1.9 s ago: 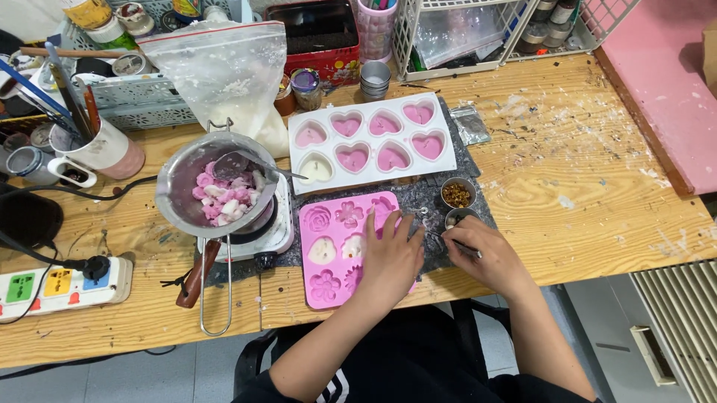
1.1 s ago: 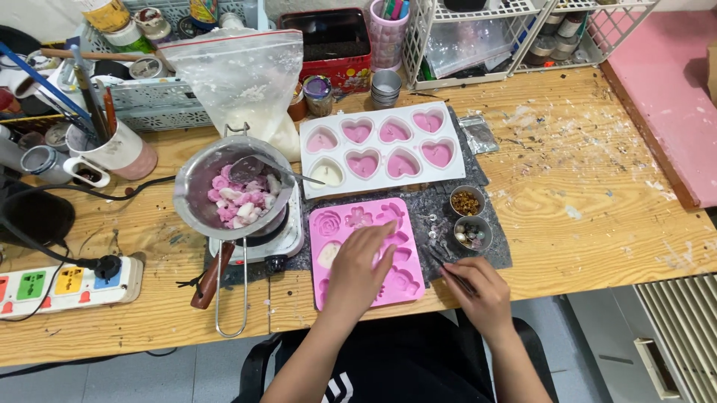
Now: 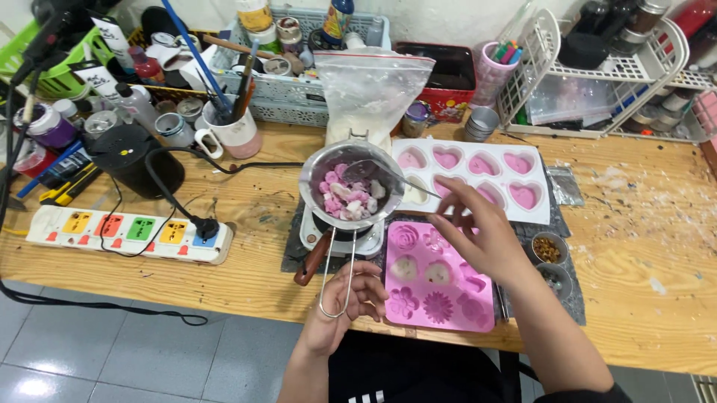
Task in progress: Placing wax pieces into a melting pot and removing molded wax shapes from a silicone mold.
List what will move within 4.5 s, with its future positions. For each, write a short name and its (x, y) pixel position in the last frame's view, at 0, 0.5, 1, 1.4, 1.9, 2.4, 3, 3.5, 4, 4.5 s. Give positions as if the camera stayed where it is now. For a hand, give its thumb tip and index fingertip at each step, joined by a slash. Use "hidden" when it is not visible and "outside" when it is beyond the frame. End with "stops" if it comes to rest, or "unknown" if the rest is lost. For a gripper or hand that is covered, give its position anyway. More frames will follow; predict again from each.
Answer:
metal spoon: (389, 177) (378, 170) (368, 173) (361, 178) (362, 194) (358, 201) (355, 178) (360, 179) (361, 183) (359, 168)
left hand: (347, 272)/(377, 273) (326, 262)/(365, 264) (335, 258)/(363, 270) stops
right hand: (433, 220)/(435, 182) (410, 201)/(398, 181) (388, 200)/(379, 185) (378, 210)/(368, 192) (376, 215)/(367, 200) (379, 223)/(369, 213) (373, 207)/(364, 191) (376, 217)/(366, 200) (368, 184)/(378, 182) (372, 201)/(370, 185)

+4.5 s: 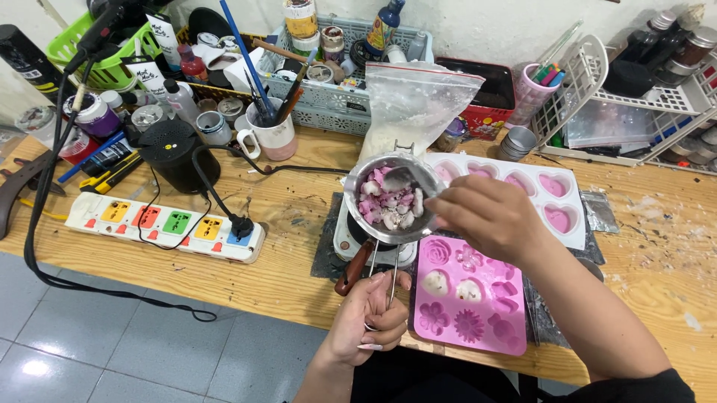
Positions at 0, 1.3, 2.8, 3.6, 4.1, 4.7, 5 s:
metal spoon: (412, 184) (427, 176) (414, 190) (422, 191) (426, 185) (435, 188) (411, 207)
left hand: (379, 274)/(407, 290) (380, 274)/(401, 291) (378, 273)/(400, 292) (376, 272)/(398, 289) (371, 271)/(392, 287) (373, 274)/(399, 283) (372, 274)/(398, 286)
right hand: (430, 219)/(431, 203) (439, 179)/(449, 178) (424, 230)/(422, 213) (441, 165)/(435, 178) (439, 191)/(440, 187) (455, 228)/(450, 209) (438, 242)/(426, 229)

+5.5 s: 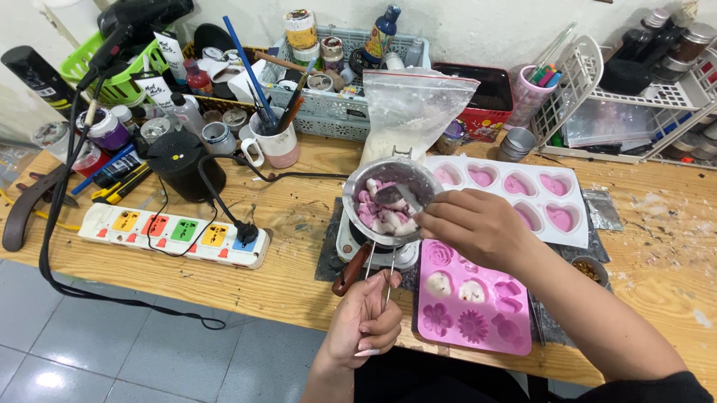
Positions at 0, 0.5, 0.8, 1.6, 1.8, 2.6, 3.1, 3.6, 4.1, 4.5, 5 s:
metal spoon: (407, 197) (419, 196) (429, 183) (395, 203) (417, 195) (416, 191) (416, 225) (410, 196) (424, 194) (413, 179) (418, 189)
right hand: (424, 232)/(421, 219) (438, 192)/(436, 194) (450, 202)/(448, 196) (427, 238)/(409, 222) (439, 230)/(433, 213) (432, 208)/(429, 198) (438, 250)/(439, 237) (427, 223)/(426, 209) (442, 169)/(443, 178) (427, 175)/(435, 174) (434, 228)/(429, 213)

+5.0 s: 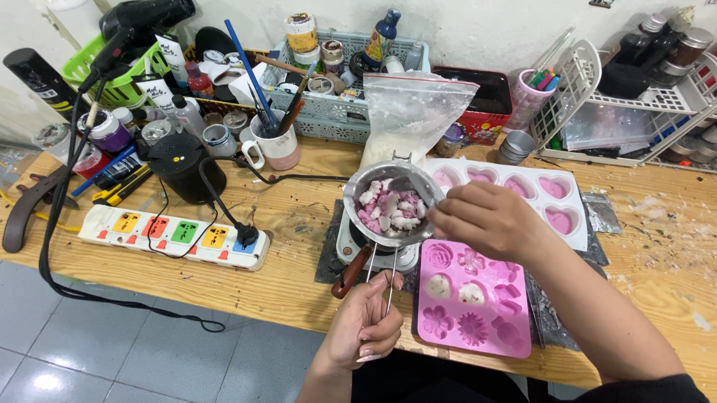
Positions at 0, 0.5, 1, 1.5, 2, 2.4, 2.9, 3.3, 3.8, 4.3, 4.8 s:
steel melting pot with wire handle: (393, 205) (399, 204) (403, 192) (410, 187) (411, 191) (415, 206) (411, 210) (412, 211) (412, 213) stops
metal spoon: (419, 190) (447, 188) (508, 180) (527, 154) (497, 161) (490, 168) (487, 174) (456, 210) (452, 218) (449, 224) (446, 229)
left hand: (375, 278)/(400, 288) (377, 279)/(400, 292) (383, 272)/(400, 286) (385, 274)/(402, 290) (385, 279)/(400, 293) (390, 287)/(404, 301) (390, 286)/(407, 302) (388, 286)/(404, 303) (383, 308)/(421, 296) (351, 280)/(365, 284) (333, 269)/(355, 264)
right hand: (435, 229)/(431, 214) (483, 208)/(481, 203) (604, 212)/(572, 200) (621, 204)/(587, 189) (568, 191)/(550, 181) (565, 194)/(546, 190) (548, 196)/(533, 190) (493, 217)/(481, 208) (480, 223)/(470, 214) (478, 230)/(466, 222) (472, 234)/(461, 227)

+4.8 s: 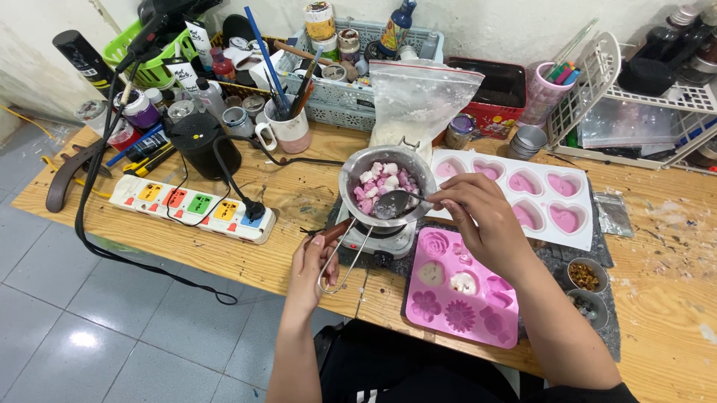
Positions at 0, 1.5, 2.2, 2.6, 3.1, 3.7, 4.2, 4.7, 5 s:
steel melting pot with wire handle: (387, 187) (391, 182) (389, 184) (391, 182) (386, 184) (395, 178) (398, 177) (386, 185) (386, 184)
saucepan with wooden handle: (335, 233) (339, 237) (340, 229) (336, 222) (332, 224) (342, 219) (344, 218) (339, 231) (340, 234)
metal spoon: (418, 198) (433, 172) (428, 178) (429, 180) (428, 178) (431, 177) stops
left hand: (319, 235)/(342, 233) (353, 246)/(391, 252) (324, 226)/(338, 243) (321, 217)/(333, 231) (316, 220)/(330, 234) (327, 215)/(338, 234) (330, 213)/(340, 234) (325, 232)/(339, 248) (323, 238)/(342, 249)
right hand: (442, 204)/(433, 197) (467, 186)/(458, 178) (463, 194)/(453, 187) (461, 195)/(452, 186) (464, 194)/(454, 186) (466, 191)/(456, 183) stops

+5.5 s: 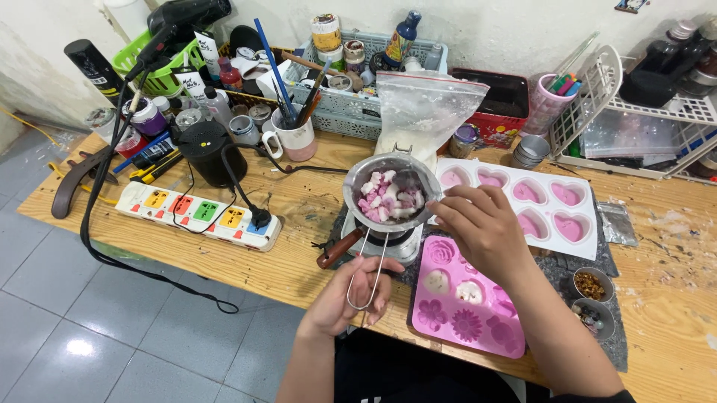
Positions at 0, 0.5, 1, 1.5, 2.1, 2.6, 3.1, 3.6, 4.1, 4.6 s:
metal spoon: (423, 188) (420, 178) (422, 186) (435, 167) (412, 199) (416, 188) (427, 171) (431, 175) stops
left hand: (361, 255)/(400, 272) (376, 261)/(387, 281) (378, 256)/(398, 264) (386, 266)/(393, 275) (390, 270)/(395, 278) (390, 270)/(394, 278) (391, 268)/(396, 278) (388, 264)/(395, 276) (392, 261)/(400, 273) (383, 256)/(398, 269)
right hand: (438, 223)/(432, 204) (444, 197)/(438, 187) (452, 202)/(447, 192) (478, 188)/(472, 186) (431, 233)/(428, 220) (433, 225)/(430, 210) (447, 211)/(444, 200) (461, 212)/(458, 204) (466, 206)/(459, 201) (455, 207)/(452, 199)

